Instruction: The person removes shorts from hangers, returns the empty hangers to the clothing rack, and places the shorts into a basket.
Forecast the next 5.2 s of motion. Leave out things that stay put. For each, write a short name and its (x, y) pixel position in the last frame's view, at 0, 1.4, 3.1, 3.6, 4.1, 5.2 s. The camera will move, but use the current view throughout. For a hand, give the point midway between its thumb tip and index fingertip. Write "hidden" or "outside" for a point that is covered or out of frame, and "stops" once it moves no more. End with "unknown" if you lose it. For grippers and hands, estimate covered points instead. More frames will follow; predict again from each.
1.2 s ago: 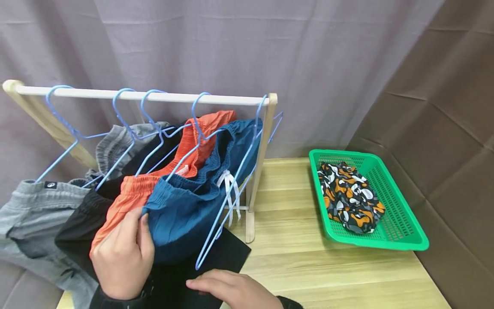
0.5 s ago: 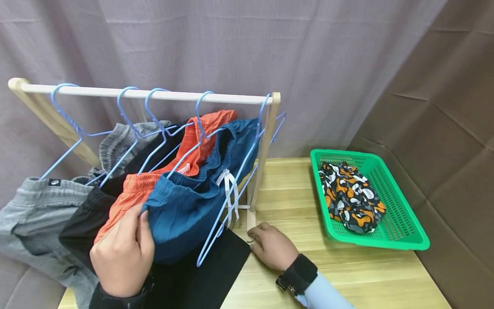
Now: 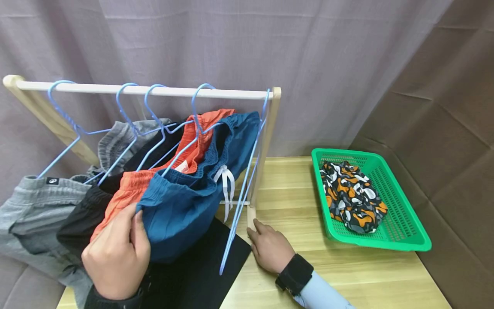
teal blue shorts: (194, 194) (171, 212) (178, 243) (187, 250) (208, 245) (232, 245)
light blue wire hanger: (193, 146) (169, 165) (171, 214) (191, 222) (212, 215) (227, 221)
left hand: (146, 208) (98, 239) unknown
right hand: (258, 235) (218, 246) (299, 195) (296, 199) (302, 199) (306, 209)

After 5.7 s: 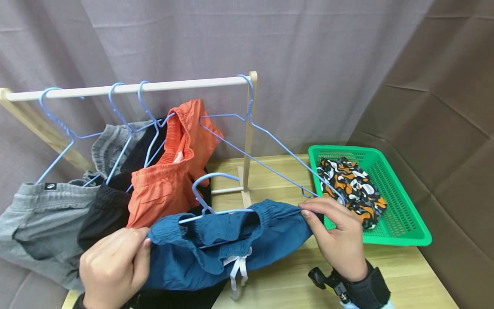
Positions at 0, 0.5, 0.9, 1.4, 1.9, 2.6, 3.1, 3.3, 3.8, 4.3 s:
teal blue shorts: (224, 245) (217, 246) (212, 247) (208, 249) (207, 251) (208, 253) (199, 253) stops
light blue wire hanger: (216, 223) (196, 224) (186, 224) (192, 223) (194, 228) (193, 232) (174, 232) (169, 230) (164, 229) (162, 230)
left hand: (158, 237) (139, 240) (129, 241) (130, 243) (136, 245) (159, 239) (138, 241) (132, 241) (129, 238) (129, 238)
right hand: (309, 208) (318, 208) (325, 208) (319, 210) (301, 209) (293, 216) (302, 211) (306, 211) (311, 213) (314, 216)

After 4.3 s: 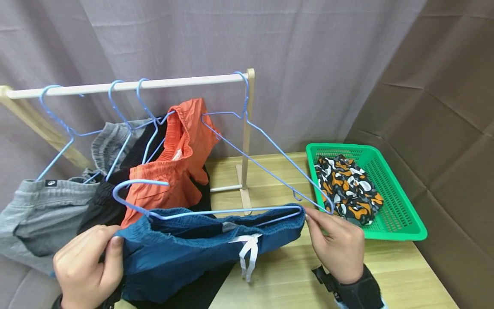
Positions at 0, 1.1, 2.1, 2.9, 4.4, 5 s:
teal blue shorts: (201, 250) (189, 258) (194, 264) (196, 266) (200, 267) (201, 263)
light blue wire hanger: (164, 225) (166, 228) (192, 235) (204, 235) (257, 224) (272, 214)
left hand: (131, 233) (132, 234) (158, 234) (164, 237) (162, 238) (154, 231)
right hand: (313, 211) (283, 231) (298, 225) (305, 223) (362, 215) (377, 209)

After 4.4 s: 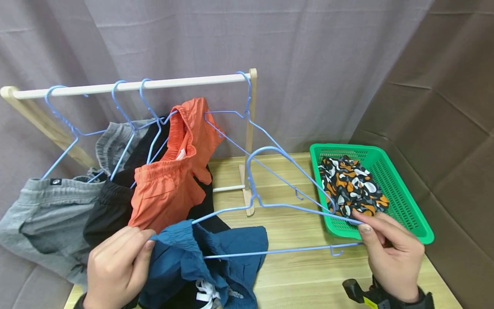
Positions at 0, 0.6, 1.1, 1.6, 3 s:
teal blue shorts: (201, 268) (202, 264) (193, 259) (193, 263) (196, 266)
light blue wire hanger: (259, 225) (274, 216) (283, 202) (312, 180) (240, 146)
left hand: (163, 238) (155, 231) (143, 232) (141, 233) (152, 242)
right hand: (366, 218) (382, 212) (400, 205) (426, 197) (313, 162)

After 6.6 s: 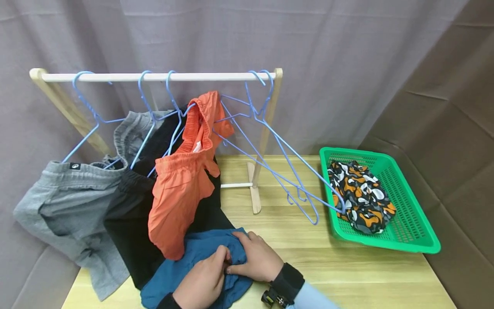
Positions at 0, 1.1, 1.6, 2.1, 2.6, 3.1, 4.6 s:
teal blue shorts: (198, 264) (316, 232) (370, 220) (423, 209) (367, 200) (360, 201) (364, 211)
left hand: (237, 261) (213, 242) (205, 241) (203, 241) (203, 240) (204, 238) (170, 218)
right hand: (239, 249) (350, 219) unknown

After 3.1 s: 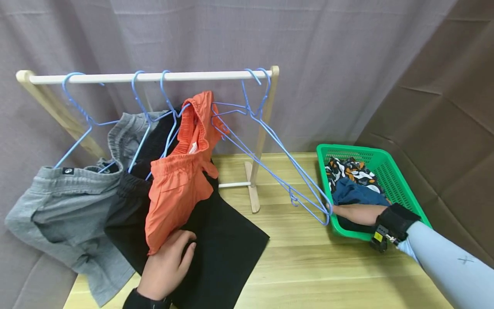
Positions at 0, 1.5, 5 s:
teal blue shorts: (360, 197) (366, 205) (366, 205)
orange shorts: (184, 173) (184, 173) (224, 252)
light blue wire hanger: (175, 133) (175, 133) (232, 225)
left hand: (204, 240) (170, 221) (138, 258)
right hand: (336, 207) (282, 241) (312, 211)

